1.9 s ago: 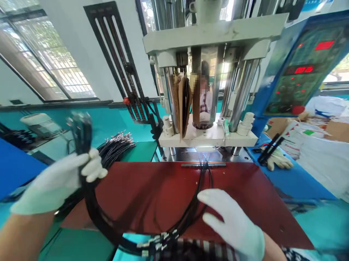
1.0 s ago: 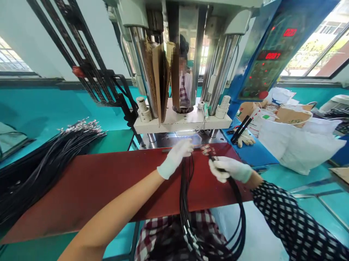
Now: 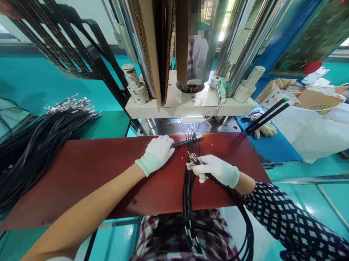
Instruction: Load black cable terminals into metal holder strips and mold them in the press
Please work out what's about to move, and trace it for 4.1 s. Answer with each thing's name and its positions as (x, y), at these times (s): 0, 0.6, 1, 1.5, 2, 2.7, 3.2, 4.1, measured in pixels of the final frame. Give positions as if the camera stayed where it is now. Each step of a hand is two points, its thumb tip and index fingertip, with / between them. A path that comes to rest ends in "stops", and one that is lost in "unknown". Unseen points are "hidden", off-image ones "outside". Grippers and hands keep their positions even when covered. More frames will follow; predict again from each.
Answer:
bundle of black cables with metal terminals: (241, 207) (247, 221) (242, 217) (235, 220) (232, 226) (229, 225) (224, 211) (225, 213)
long metal holder strip: (179, 144) (146, 153) (176, 149) (178, 150) (173, 150) (174, 150) (172, 150) (174, 155)
left hand: (175, 145)/(173, 143) (149, 160)/(145, 159) (180, 148)/(179, 157) (182, 143)/(182, 155) (176, 143)/(175, 153) (177, 145)/(174, 155) (176, 143)/(171, 153) (178, 146)/(174, 157)
right hand: (190, 170)/(189, 169) (197, 164)/(192, 159) (193, 162)/(197, 170) (177, 173)/(184, 180) (175, 173)/(178, 177) (175, 174)/(178, 176) (182, 168)/(183, 166) (172, 171)/(178, 178)

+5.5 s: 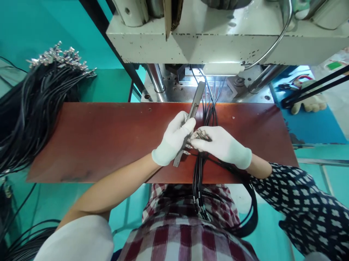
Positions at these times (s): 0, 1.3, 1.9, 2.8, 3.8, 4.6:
bundle of black cables with metal terminals: (252, 194) (253, 195) (256, 193) (258, 196) (263, 197) (265, 197)
long metal holder strip: (189, 124) (191, 128) (194, 132) (195, 135) (197, 136) (196, 139)
left hand: (196, 117)/(189, 129) (200, 120)/(190, 131) (201, 122)/(198, 134) (204, 126)/(200, 135) (208, 132)/(197, 139) (206, 131)/(203, 139)
right hand: (193, 141)/(197, 147) (197, 138)/(198, 140) (207, 135)/(206, 139) (217, 137)/(208, 123) (211, 133)/(209, 137) (224, 135)/(225, 141)

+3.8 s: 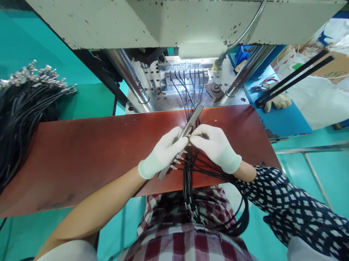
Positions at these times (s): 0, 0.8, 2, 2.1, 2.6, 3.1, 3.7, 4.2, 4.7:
bundle of black cables with metal terminals: (242, 192) (243, 191) (238, 190) (239, 189) (239, 190) (237, 188) (233, 189) (234, 197) (232, 202)
long metal holder strip: (181, 142) (180, 146) (178, 147) stops
right hand: (193, 138)/(192, 142) (205, 139)/(207, 144) (203, 134)/(205, 143) (203, 133)/(204, 141) (205, 134)/(200, 138) (205, 132)/(206, 138) (201, 137)/(202, 140) (195, 141)/(198, 144) (194, 143)/(197, 150)

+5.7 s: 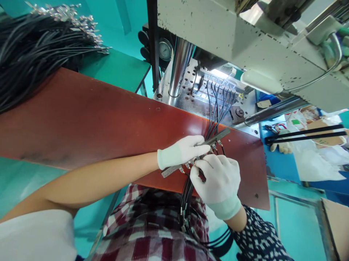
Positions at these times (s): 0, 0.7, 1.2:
bundle of black cables with metal terminals: (226, 232) (224, 238) (221, 240)
right hand: (198, 163)/(199, 169) (194, 165)/(194, 169) (185, 171)/(187, 176)

